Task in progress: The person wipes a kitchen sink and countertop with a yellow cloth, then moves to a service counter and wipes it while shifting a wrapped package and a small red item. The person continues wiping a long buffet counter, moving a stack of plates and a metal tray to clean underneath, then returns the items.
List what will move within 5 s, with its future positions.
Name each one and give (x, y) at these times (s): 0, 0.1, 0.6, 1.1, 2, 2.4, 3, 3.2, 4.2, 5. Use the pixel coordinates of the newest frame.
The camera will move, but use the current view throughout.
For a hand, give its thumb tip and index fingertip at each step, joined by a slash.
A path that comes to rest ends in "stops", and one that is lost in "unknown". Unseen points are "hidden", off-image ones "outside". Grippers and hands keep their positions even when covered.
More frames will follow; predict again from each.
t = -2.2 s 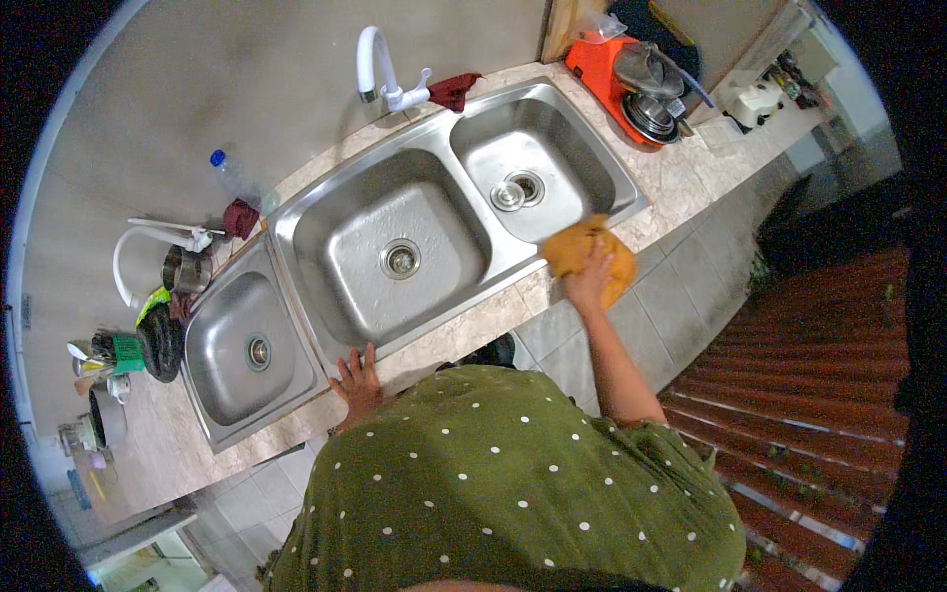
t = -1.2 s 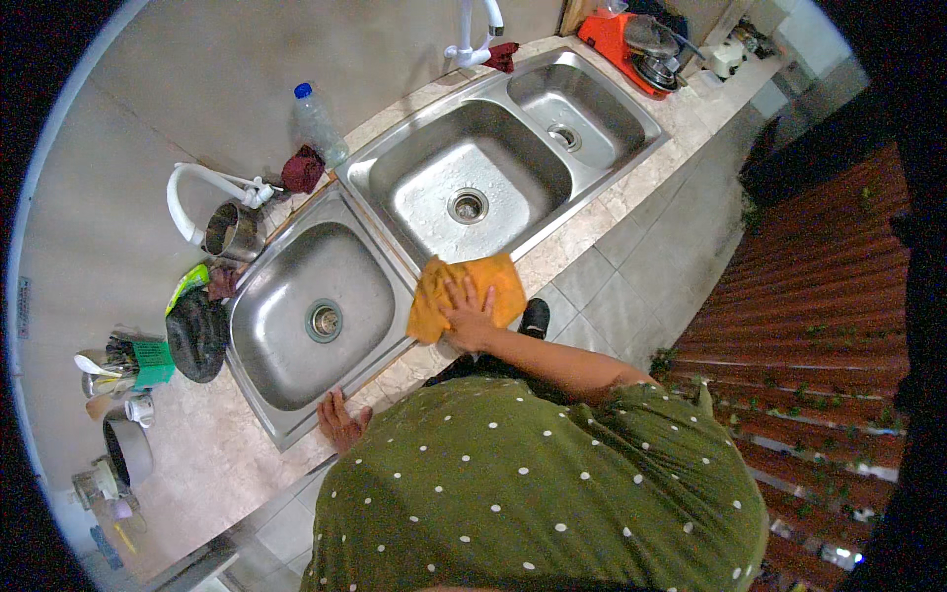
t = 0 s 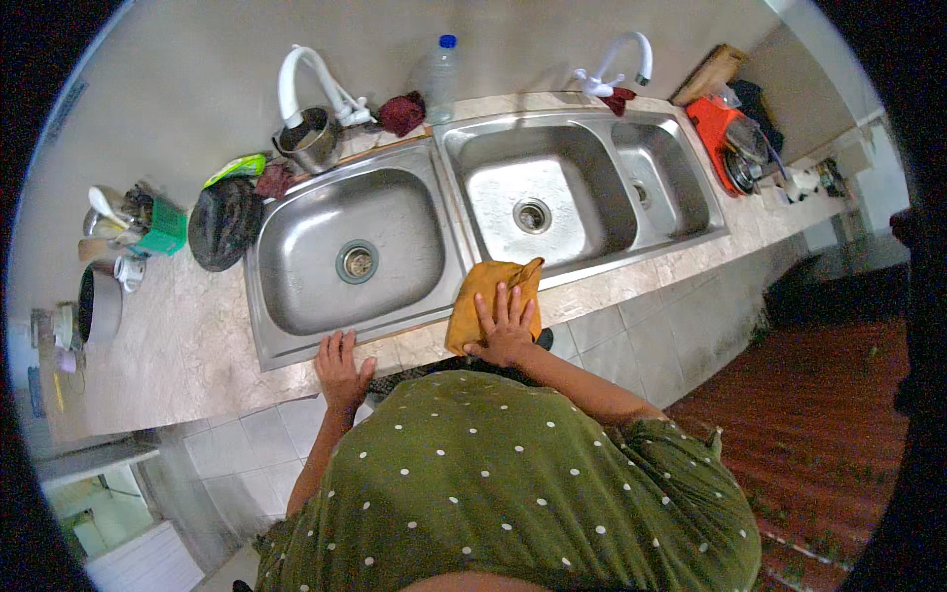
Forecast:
yellow cloth: (494, 302) (486, 303) (444, 309) (306, 359) (512, 292) (433, 327) (249, 376) (257, 359) (399, 280) (442, 173)
left hand: (373, 360)/(349, 333) (372, 360)/(349, 335) (469, 355)/(462, 302) (341, 390)/(310, 351) (537, 326)/(536, 280) (450, 365)/(453, 329) (273, 382)/(245, 365) (282, 362)/(256, 341) (392, 280)/(406, 273) (460, 189)/(459, 165)

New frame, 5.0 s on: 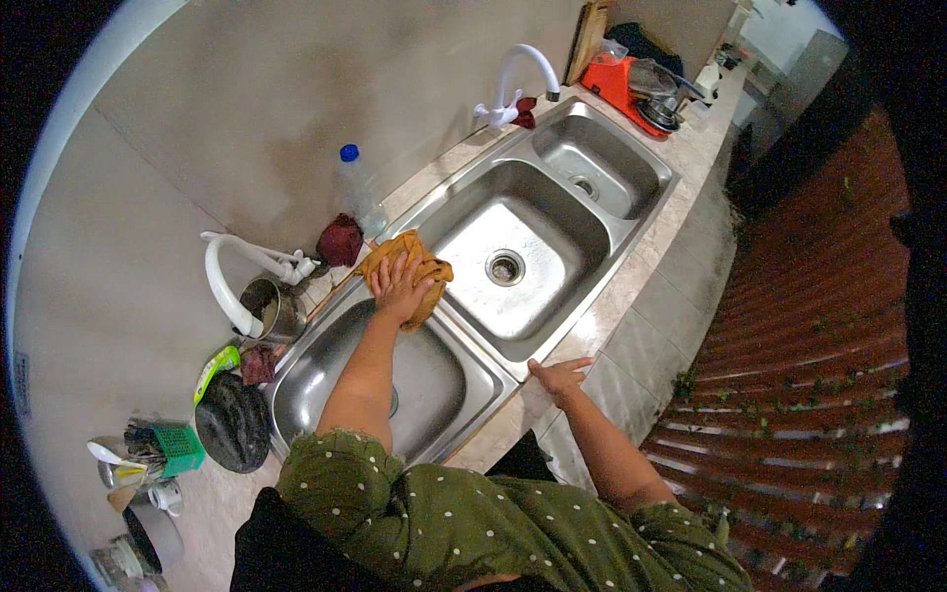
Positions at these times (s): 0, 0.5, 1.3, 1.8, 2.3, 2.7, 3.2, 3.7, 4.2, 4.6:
yellow cloth: (405, 275) (495, 361) (487, 401) (609, 277) (629, 241) (629, 238) (626, 249) stops
left hand: (431, 282)/(416, 258) (520, 401)/(518, 367) (507, 439)/(505, 405) (617, 313)/(630, 279) (644, 279)/(642, 250) (647, 278)/(641, 258) (515, 106)/(510, 96) (525, 145)/(522, 128) (535, 168)/(537, 171) (531, 167)/(535, 168)
right hand: (528, 363)/(594, 364) (528, 350)/(592, 354) (536, 348)/(574, 351) (665, 379)/(664, 379) (646, 259)/(645, 237) (653, 237)/(646, 232) (628, 272)/(627, 235) unknown

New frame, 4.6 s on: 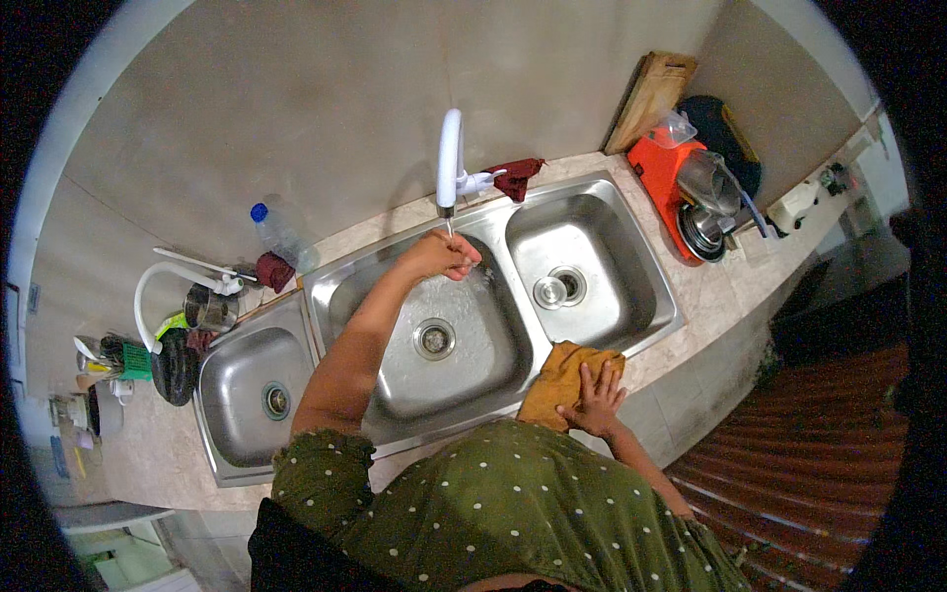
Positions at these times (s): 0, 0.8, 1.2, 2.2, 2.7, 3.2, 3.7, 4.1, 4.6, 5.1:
yellow cloth: (571, 385) (573, 385) (573, 384) (574, 385) (581, 371) (475, 303) (465, 309) (503, 267) (470, 240) (400, 245)
left hand: (470, 259)/(478, 259) (463, 273)/(474, 269) (464, 273)/(476, 270) (497, 161)/(506, 164) (430, 333)/(426, 320) (437, 281)/(467, 279) (441, 282)/(461, 284) (524, 279)/(518, 268) (475, 224)/(467, 207) (405, 257)/(384, 228)
right hand: (555, 412)/(586, 366) (547, 416)/(568, 372) (535, 430)/(560, 374) (540, 423)/(554, 375) (555, 403)/(559, 370) (451, 334)/(454, 302) (498, 377)/(507, 331) (500, 394)/(506, 349) (502, 390)/(505, 350) (499, 386)/(503, 348)

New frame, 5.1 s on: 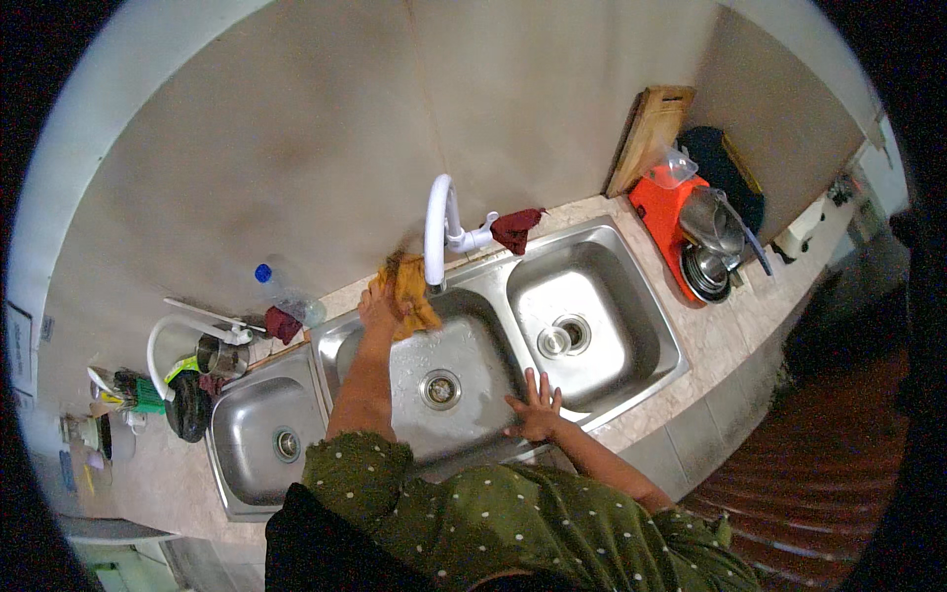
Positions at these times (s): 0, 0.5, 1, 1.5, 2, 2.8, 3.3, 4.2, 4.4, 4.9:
yellow cloth: (405, 297) (507, 342) (516, 450) (418, 472) (566, 474) outside outside outside outside outside
left hand: (410, 309)/(389, 280) (506, 355)/(514, 328) (505, 456)/(522, 445) (438, 486)/(433, 464) (553, 492)/(562, 470) outside outside outside outside outside
right hand: (504, 435)/(508, 398) (524, 404)/(523, 380) (577, 437)/(583, 415) (582, 443)/(581, 416) (586, 451)/(557, 460) outside outside outside outside outside

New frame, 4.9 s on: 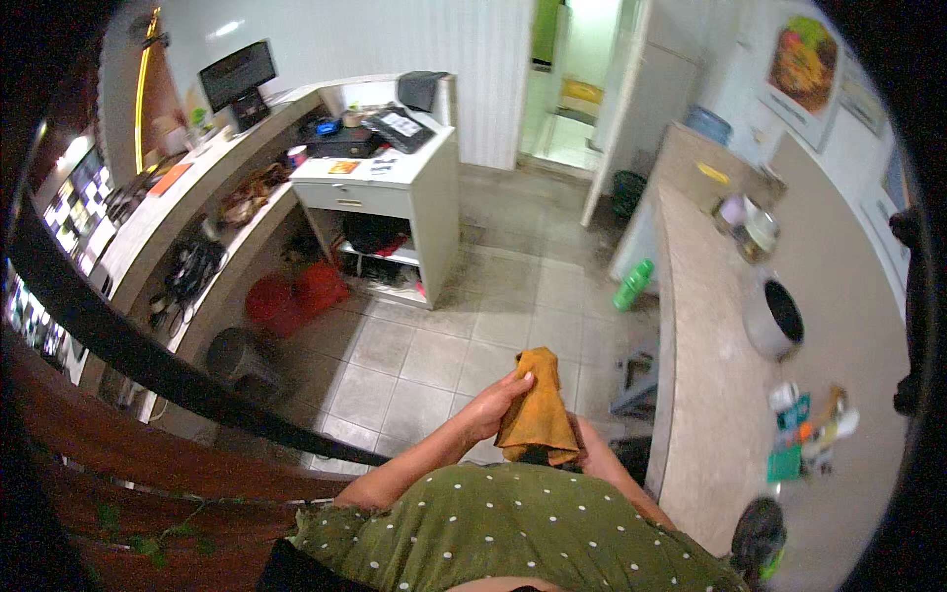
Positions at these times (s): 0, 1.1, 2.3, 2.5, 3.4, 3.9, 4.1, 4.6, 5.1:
yellow cloth: (536, 408) (478, 212) (430, 153) (429, 153) (420, 151) (430, 149) (424, 145) (415, 148) (420, 164)
black wrapped package: (400, 127) (400, 127) (400, 127) (398, 126) (367, 103) (368, 105) (368, 105) (379, 99) (372, 102)
left hand: (530, 372)/(542, 370) (459, 206)/(471, 215) (388, 151)/(380, 166) (388, 150)/(390, 156) (351, 131)/(348, 140) (352, 135)/(349, 145) (353, 135)/(347, 146) (360, 128)/(356, 136) (355, 133)/(354, 140)
right hand: (557, 410)/(540, 410) (488, 194)/(472, 207) (436, 143)/(427, 153) (436, 143)/(425, 154) (416, 149)/(430, 137) (415, 147)/(426, 138) (408, 143)/(418, 134) (402, 148)/(397, 147) (416, 169)/(408, 166)

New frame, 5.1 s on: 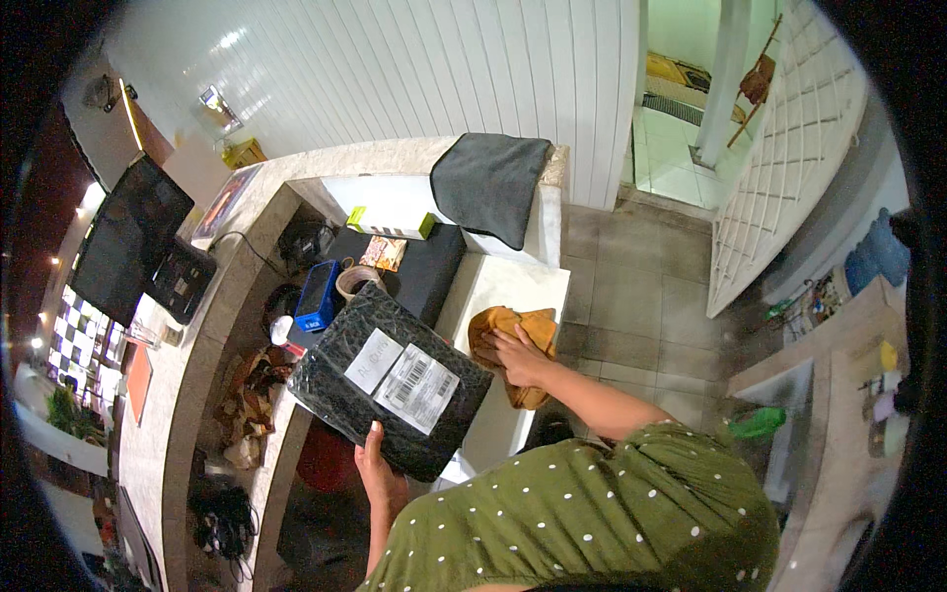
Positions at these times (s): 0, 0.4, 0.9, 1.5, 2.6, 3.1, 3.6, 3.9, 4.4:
yellow cloth: (513, 349) (534, 309) (506, 316) (505, 295) (498, 314) (487, 379) (512, 323) (519, 316) (574, 332)
black wrapped package: (391, 380) (375, 399) (389, 398) (415, 465) (509, 457) (516, 514) (526, 457) (531, 447) (577, 440)
left hand: (376, 424)/(378, 419) (365, 440)/(368, 435) (376, 449)/(379, 444) (404, 521)/(405, 509) (519, 526)/(504, 510) (523, 571)/(508, 555) (503, 521)/(498, 503) (497, 511)/(495, 493) (490, 492)/(489, 469)
right hand: (508, 366)/(490, 349) (508, 323)/(504, 293) (493, 333)/(470, 318) (482, 313)/(469, 289) (479, 329)/(459, 306) (484, 413)/(452, 400) (509, 347)/(478, 334) (511, 347)/(484, 329) (552, 407)/(520, 378)

